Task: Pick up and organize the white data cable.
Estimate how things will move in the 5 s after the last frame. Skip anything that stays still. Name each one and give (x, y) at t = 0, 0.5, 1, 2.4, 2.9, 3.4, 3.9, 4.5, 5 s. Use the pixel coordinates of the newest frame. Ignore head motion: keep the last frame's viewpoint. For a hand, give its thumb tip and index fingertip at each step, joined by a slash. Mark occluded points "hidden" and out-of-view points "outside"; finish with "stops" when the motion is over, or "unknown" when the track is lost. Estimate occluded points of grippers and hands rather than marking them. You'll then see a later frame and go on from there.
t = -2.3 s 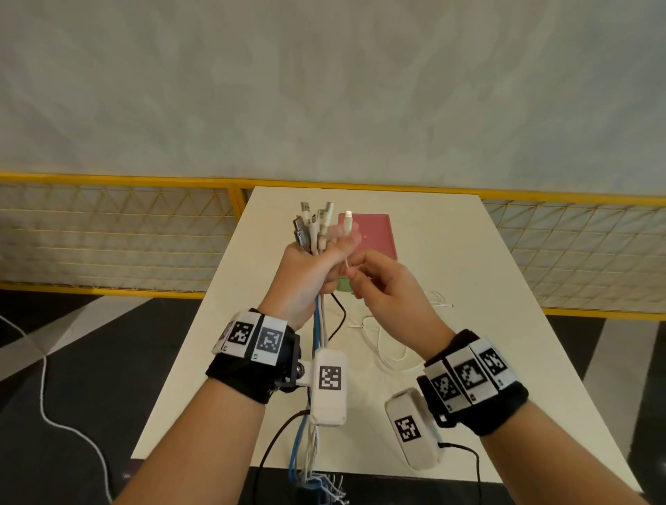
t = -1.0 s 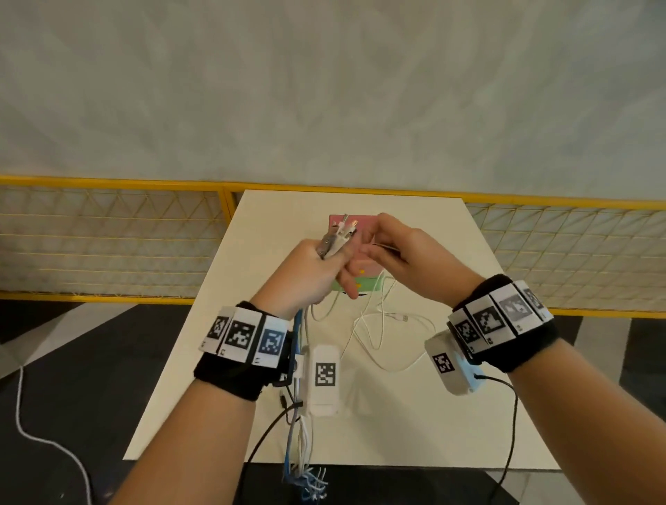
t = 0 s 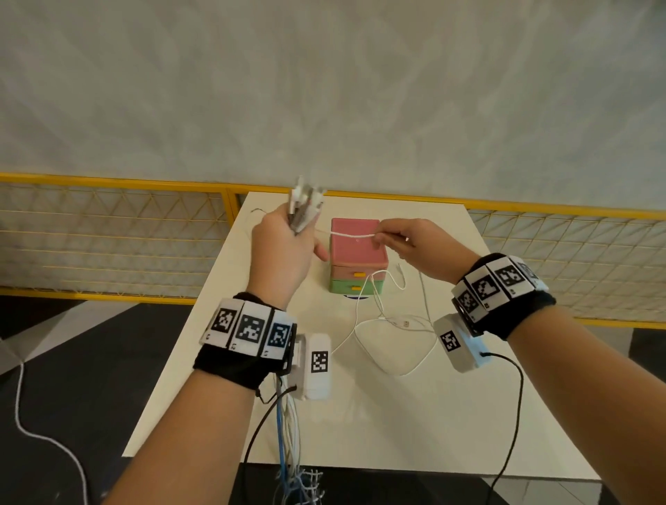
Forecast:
bundle of white, blue and black data cables: (283, 302) (270, 297) (271, 286) (298, 303) (282, 290) (256, 288) (275, 305) (287, 341) (314, 348)
white data cable: (359, 235) (366, 231) (373, 218) (365, 241) (360, 207) (357, 203) (347, 243) (308, 341) hidden
left hand: (319, 205)/(324, 217) (295, 195)/(301, 219) (290, 173)/(297, 206) (349, 220)/(348, 239) (295, 171)/(301, 198) (260, 160)/(271, 186) (311, 194)/(316, 199) (328, 219)/(318, 285) (330, 219)/(317, 282)
right hand: (376, 234)/(375, 246) (393, 245)/(393, 262) (386, 222)/(383, 240) (354, 215)/(353, 226) (377, 219)/(375, 233) (407, 231)/(405, 232) (346, 216)/(337, 219) (353, 291)/(340, 285) (315, 386)/(318, 390)

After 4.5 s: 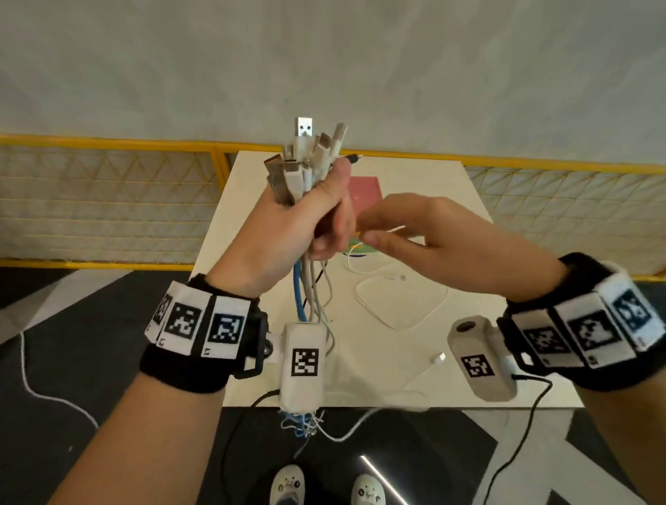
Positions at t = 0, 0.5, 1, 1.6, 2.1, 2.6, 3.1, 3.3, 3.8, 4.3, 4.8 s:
bundle of white, blue and black data cables: (305, 286) (328, 295) (329, 308) (305, 304) (297, 302) (310, 302) (314, 291) (307, 287) (334, 305) (298, 308) (309, 310)
white data cable: (427, 318) (427, 318) (427, 318) (446, 284) (435, 289) (419, 268) (366, 268) (386, 279) (411, 229) (377, 224) (391, 217)
left hand: (343, 162)/(334, 231) (344, 162)/(333, 228) (342, 194)/(341, 244) (299, 213)/(308, 241) (271, 225)/(287, 246) (294, 232)/(315, 238) (286, 210)/(301, 201) (272, 203)/(283, 191) (371, 207)/(383, 200) (272, 200)/(286, 208) (324, 196)/(322, 227)
right hand: (366, 237)/(353, 233) (327, 333)/(330, 336) (335, 365)/(331, 351) (358, 305)/(367, 290) (334, 321)/(336, 326) (353, 266)/(338, 267) (369, 275)/(362, 291) (400, 291)/(397, 309) (406, 231)/(410, 247) (422, 242)/(425, 261) (411, 224)/(408, 239)

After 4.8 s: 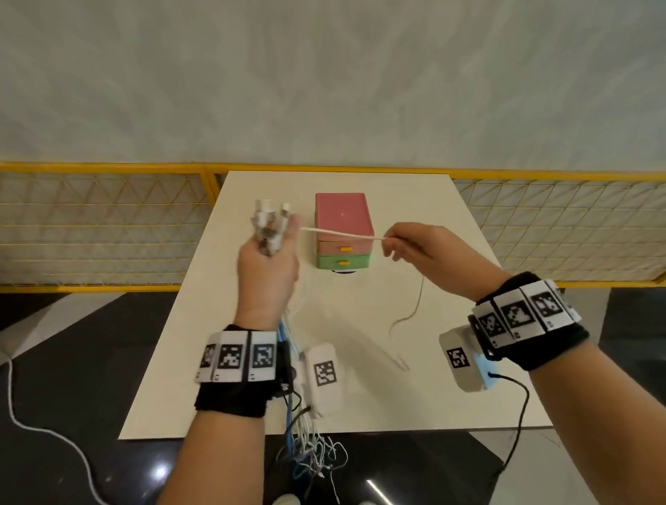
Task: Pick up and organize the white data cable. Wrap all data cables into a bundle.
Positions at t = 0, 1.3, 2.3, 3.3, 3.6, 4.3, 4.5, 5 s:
bundle of white, blue and black data cables: (285, 333) (330, 324) (358, 341) (365, 347) (363, 350) (366, 341) (363, 338) (360, 323)
left hand: (298, 216)/(297, 247) (348, 225)/(387, 240) (388, 260)/(372, 212) (401, 220)/(426, 214) (415, 267)/(425, 262) (412, 247)/(394, 258) (405, 233)/(378, 248) (384, 207)/(361, 233)
right hand: (388, 241)/(386, 256) (320, 327)/(318, 348) (338, 292)/(343, 290) (341, 285)/(345, 303) (342, 291)/(353, 301) (342, 289)/(353, 277) (336, 297)/(364, 215) (338, 265)/(341, 254)

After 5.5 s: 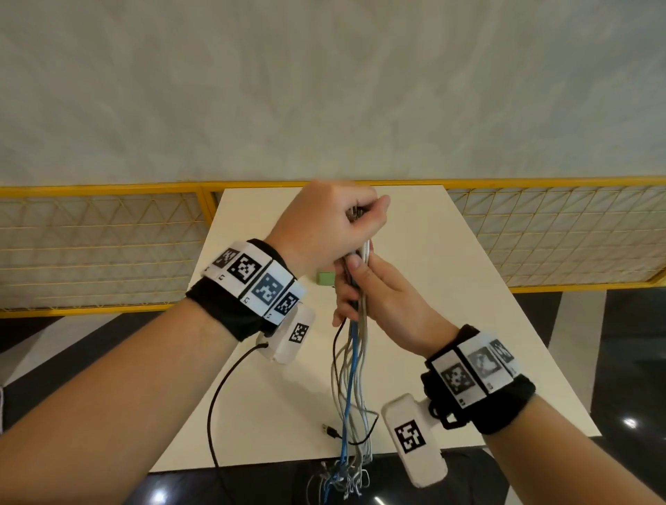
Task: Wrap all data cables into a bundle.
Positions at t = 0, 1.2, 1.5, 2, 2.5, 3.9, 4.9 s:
bundle of white, blue and black data cables: (356, 333) (367, 300) (368, 297) (371, 323) (371, 311) (355, 275) (349, 164)
left hand: (381, 193)/(352, 223) (330, 192)/(340, 173) (382, 241)/(373, 240) (365, 236)/(368, 229) (358, 252)/(344, 267) (363, 230)/(355, 254) (352, 164)/(348, 188)
right hand: (346, 258)/(339, 281) (373, 311)/(379, 335) (363, 307)/(369, 322) (366, 321)/(370, 346) (377, 318)/(372, 331) (359, 283)/(359, 300) (375, 241)/(377, 242)

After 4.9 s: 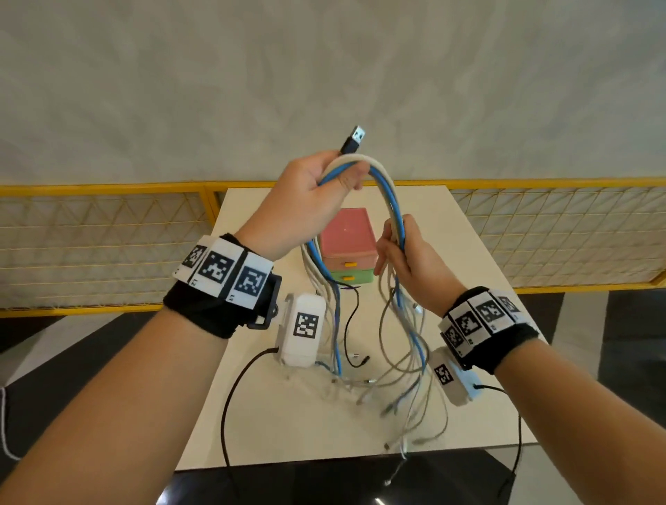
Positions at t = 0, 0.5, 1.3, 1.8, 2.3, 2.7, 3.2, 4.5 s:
bundle of white, blue and black data cables: (359, 162) (344, 129) (302, 131) (350, 177) (318, 105) (320, 101) (356, 157) (386, 250)
left hand: (364, 162)/(360, 187) (340, 124)/(338, 152) (288, 121)/(294, 145) (354, 173)/(347, 196) (320, 96)/(318, 130) (315, 91)/(312, 127) (351, 155)/(340, 184) (369, 260)/(363, 266)
right hand: (384, 240)/(385, 242) (383, 295)/(383, 273) (407, 279)/(399, 272) (369, 230)/(386, 179) (359, 258)/(357, 254) (387, 263)/(392, 269) (413, 229)/(407, 173) (402, 269)/(396, 209)

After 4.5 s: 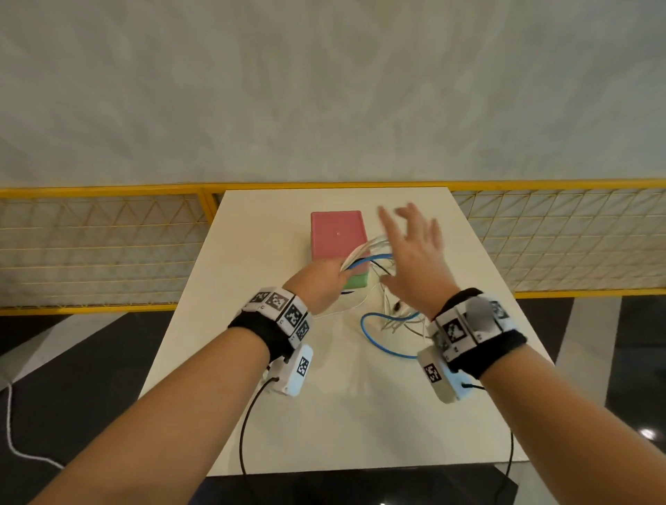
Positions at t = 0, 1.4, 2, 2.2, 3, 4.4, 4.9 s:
bundle of white, blue and black data cables: (373, 256) (374, 279) (379, 268) (380, 264) (376, 272) (386, 266) (377, 267)
left hand: (354, 267)/(350, 272) (357, 283)/(356, 289) (367, 263)/(378, 292) (370, 255)/(374, 289) (366, 200)/(403, 208) (386, 238)/(376, 239) (391, 210)/(393, 248)
right hand: (389, 276)/(383, 215) (377, 291)/(370, 272) (387, 266)/(374, 258) (389, 267)/(377, 250) (368, 276)/(368, 282) (388, 273)/(383, 273) (368, 273)/(364, 271)

